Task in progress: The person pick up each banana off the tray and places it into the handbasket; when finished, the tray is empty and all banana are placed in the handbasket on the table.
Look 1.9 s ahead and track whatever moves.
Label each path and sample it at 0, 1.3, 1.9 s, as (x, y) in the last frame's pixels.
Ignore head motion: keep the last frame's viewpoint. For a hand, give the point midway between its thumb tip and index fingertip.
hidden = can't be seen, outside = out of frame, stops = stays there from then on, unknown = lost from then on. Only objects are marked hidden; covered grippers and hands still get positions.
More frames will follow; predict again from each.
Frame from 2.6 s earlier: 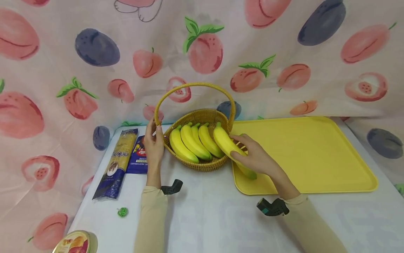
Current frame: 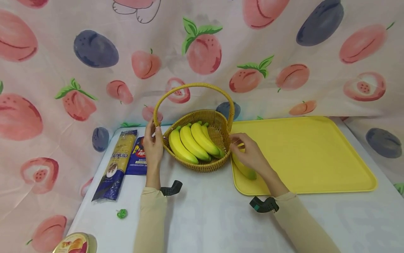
yellow banana: (241, 162) (245, 153) (227, 146)
right hand: (231, 141) (248, 147) (231, 143)

